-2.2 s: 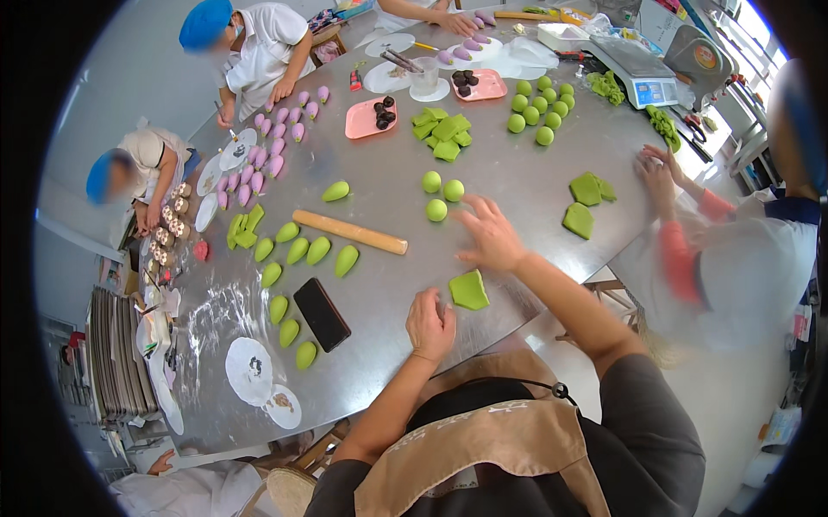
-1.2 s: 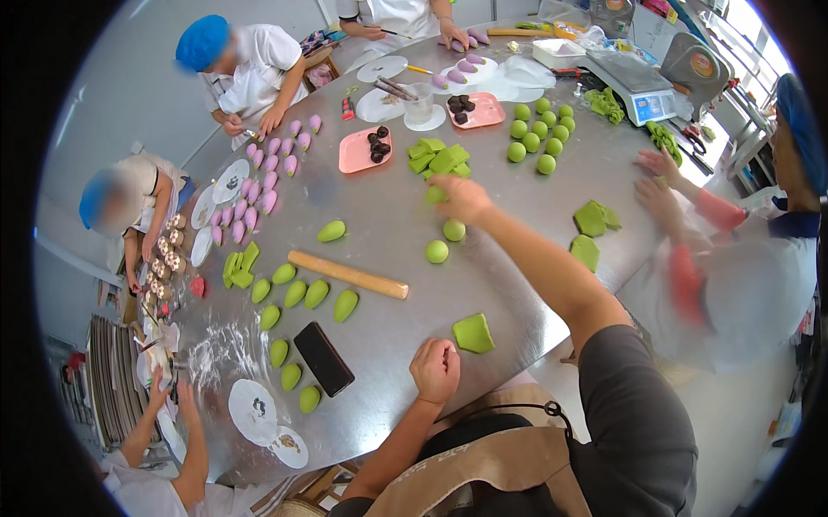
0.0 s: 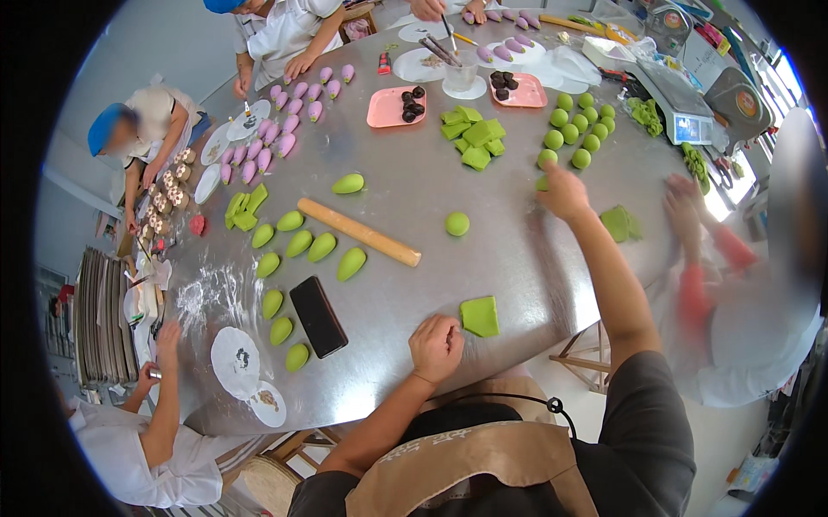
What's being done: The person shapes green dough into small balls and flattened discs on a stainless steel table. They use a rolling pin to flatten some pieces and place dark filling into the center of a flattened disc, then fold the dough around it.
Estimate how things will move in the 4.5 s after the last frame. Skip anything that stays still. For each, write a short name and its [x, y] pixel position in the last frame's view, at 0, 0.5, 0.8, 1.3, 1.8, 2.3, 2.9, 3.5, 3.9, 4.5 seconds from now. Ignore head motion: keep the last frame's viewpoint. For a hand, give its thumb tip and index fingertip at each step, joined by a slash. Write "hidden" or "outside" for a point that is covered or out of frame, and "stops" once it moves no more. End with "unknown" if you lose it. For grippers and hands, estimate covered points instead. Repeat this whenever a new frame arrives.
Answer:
green dough ball: [543, 184] [564, 181] stops
green dough ball: [457, 224] [457, 224] [457, 224] [495, 202] [532, 180] stops
bunch of green dough strips: [245, 208] [245, 208] [245, 208] [245, 208] [245, 208] [245, 208] [245, 208] [255, 202] [258, 188] [288, 216]
left hand: [454, 328]/[455, 328] [455, 329]/[455, 327] [456, 326]/[457, 324] [467, 324]/[465, 320] [386, 320]/[385, 313] [260, 275]/[254, 270] [237, 208]/[238, 225] [247, 188]/[236, 209] [268, 183]/[242, 182] [269, 213]/[286, 197]
right hand: [541, 193]/[545, 171] [492, 272]/[492, 241] [459, 242]/[457, 211] [535, 184]/[541, 157] [509, 253]/[511, 240] [507, 262]/[508, 258] [511, 266]/[511, 264] [511, 271]/[512, 271] [508, 273]/[509, 272] [484, 309]/[485, 287]

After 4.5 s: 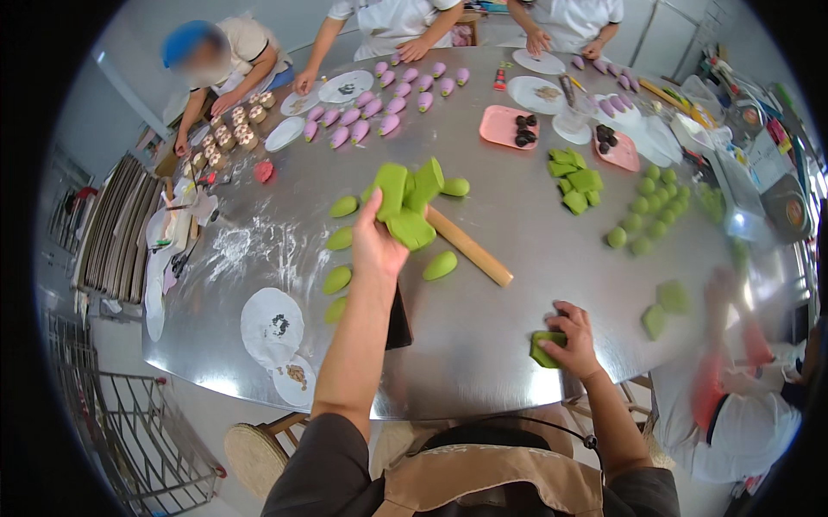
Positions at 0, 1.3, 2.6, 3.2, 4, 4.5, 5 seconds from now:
flat green dough slab: [547, 348] [606, 313] stops
bunch of green dough strips: [408, 202] [518, 323] stops
pink tray with glossy dark filling balls: [510, 127] [509, 128] [514, 230] [557, 273] [554, 300] [551, 309] [551, 309]
dark filling ball: hidden hidden [527, 228] [553, 306] [558, 352] [637, 501] [626, 505]
left hand: [375, 190]/[392, 180] [498, 335]/[488, 308] [496, 323]/[488, 300] [498, 319]/[483, 295] [568, 377]/[569, 345] outside outside/[655, 473]
right hand: [546, 341]/[552, 322] [498, 167]/[496, 157] [545, 222]/[545, 226] [589, 283]/[583, 289] [585, 317]/[579, 322] [591, 320]/[586, 326] [592, 319]/[586, 326]

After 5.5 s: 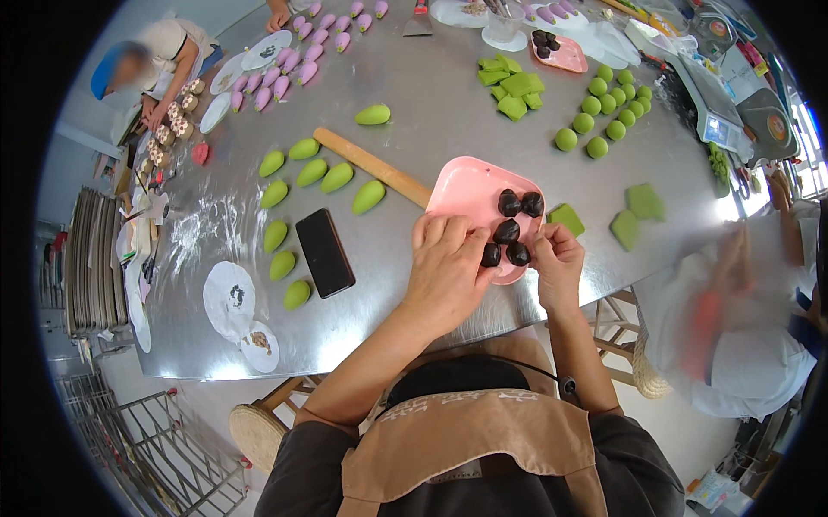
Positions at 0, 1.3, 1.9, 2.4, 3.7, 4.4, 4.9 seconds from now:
bunch of green dough strips: [461, 248] [461, 248] [464, 245] [461, 249] [478, 236] [487, 214] [487, 214]
pink tray with glossy dark filling balls: [485, 216] [440, 118] stops
dark filling ball: [489, 255] [448, 135] stops
small green dough piece: hidden hidden hidden hidden [412, 236] [443, 275] [456, 288]
left hand: [488, 268]/[488, 231] [433, 268]/[413, 239] [451, 246]/[440, 217] [428, 227]/[440, 226] [381, 221]/[412, 221] [436, 271]/[441, 257] [451, 283]/[452, 275]
right hand: [536, 231]/[532, 237] [490, 247]/[504, 219] [472, 265]/[486, 226] [483, 264]/[493, 249] [496, 237]/[500, 223] [454, 254]/[455, 254] [456, 279]/[456, 268]

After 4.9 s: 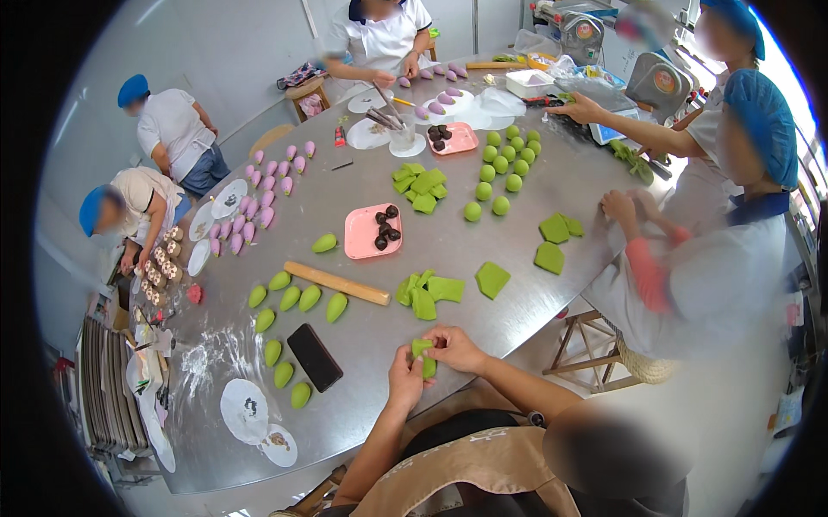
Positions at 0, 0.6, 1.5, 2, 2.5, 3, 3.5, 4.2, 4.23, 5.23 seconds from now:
pink tray with glossy dark filling balls: [373, 231] [373, 231] [373, 231] [373, 231] [373, 231] [367, 196] [364, 178] stops
dark filling ball: [380, 243] [380, 243] [380, 243] [380, 243] [380, 243] [368, 209] [357, 188] stops
pink tray with matte dark filling balls: [452, 138] [452, 138] [452, 138] [452, 138] [452, 138] [452, 138] [453, 139] [439, 143] [436, 146] [379, 256]
left hand: [421, 356]/[421, 350] [421, 356]/[418, 351] [423, 356]/[417, 344] [422, 366]/[422, 353] [387, 337]/[381, 331] [387, 344]/[385, 343] [390, 345]/[389, 344] [392, 343]/[389, 341] [392, 343]/[389, 340] [396, 335]/[392, 334]
right hand: [424, 352]/[421, 343] [425, 355]/[425, 348] [423, 348]/[424, 339] [428, 360]/[431, 350] [427, 263]/[431, 263] [384, 215]/[385, 208] [457, 154]/[459, 150] [456, 167]/[454, 165] [455, 172]/[453, 170] [442, 278]/[433, 272]

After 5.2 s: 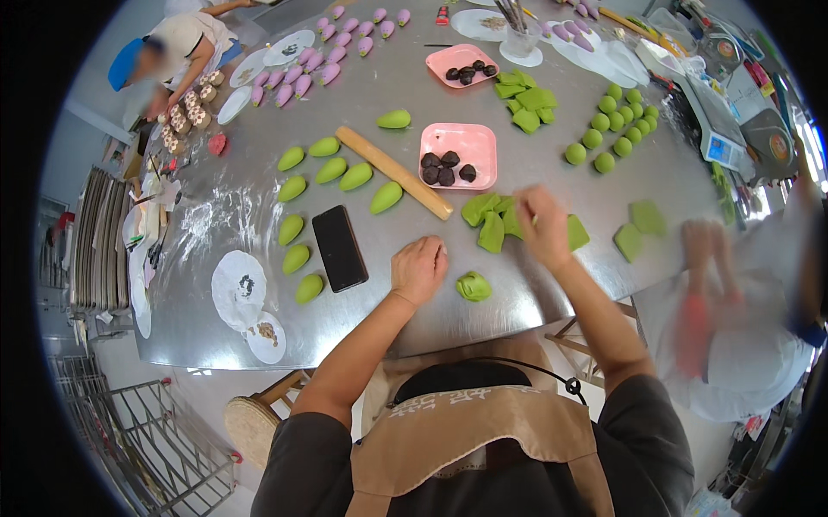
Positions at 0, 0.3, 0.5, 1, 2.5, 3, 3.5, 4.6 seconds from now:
small green dough piece: [474, 286] [477, 282] [467, 315] [464, 311] [459, 314] [458, 303] stops
left hand: [443, 251]/[439, 248] [478, 294]/[473, 270] [477, 317]/[470, 297] [470, 314]/[463, 300] [467, 323]/[468, 300] [471, 314]/[471, 288] stops
right hand: [522, 210]/[516, 200] [489, 253]/[484, 259] [464, 268]/[467, 278] [459, 262]/[460, 267] [459, 263]/[460, 265] [460, 252]/[464, 256] [465, 256]/[462, 264] [460, 249]/[462, 254]

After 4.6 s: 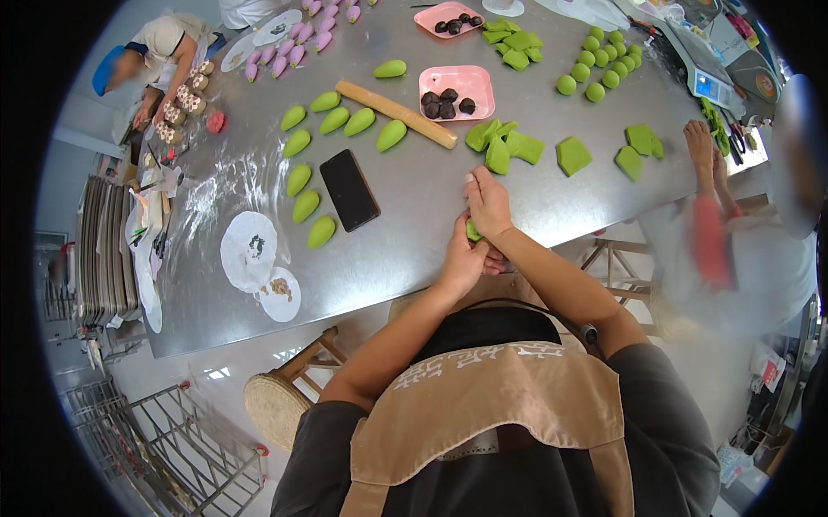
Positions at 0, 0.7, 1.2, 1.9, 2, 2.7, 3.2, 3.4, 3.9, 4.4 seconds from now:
wooden rolling pin: [396, 112] [396, 112] [396, 112] [396, 112] [396, 112] [396, 112] [397, 109] [408, 111] [434, 198] [472, 217]
left hand: [486, 241]/[480, 215] [483, 242]/[477, 218] [482, 244]/[474, 217] [478, 251]/[473, 227] [475, 252]/[471, 228] [495, 216]/[488, 188] [498, 217]/[490, 189] [500, 214]/[490, 182] [390, 193]/[366, 170] [445, 187]/[432, 155]
right hand: [468, 178]/[470, 184] [463, 181]/[466, 188] [460, 189]/[461, 195] [457, 191]/[458, 196] [455, 194]/[455, 199] [475, 126]/[476, 126] [427, 134]/[423, 120] [434, 136]/[436, 119] [486, 246]/[476, 220] [498, 198]/[503, 166]

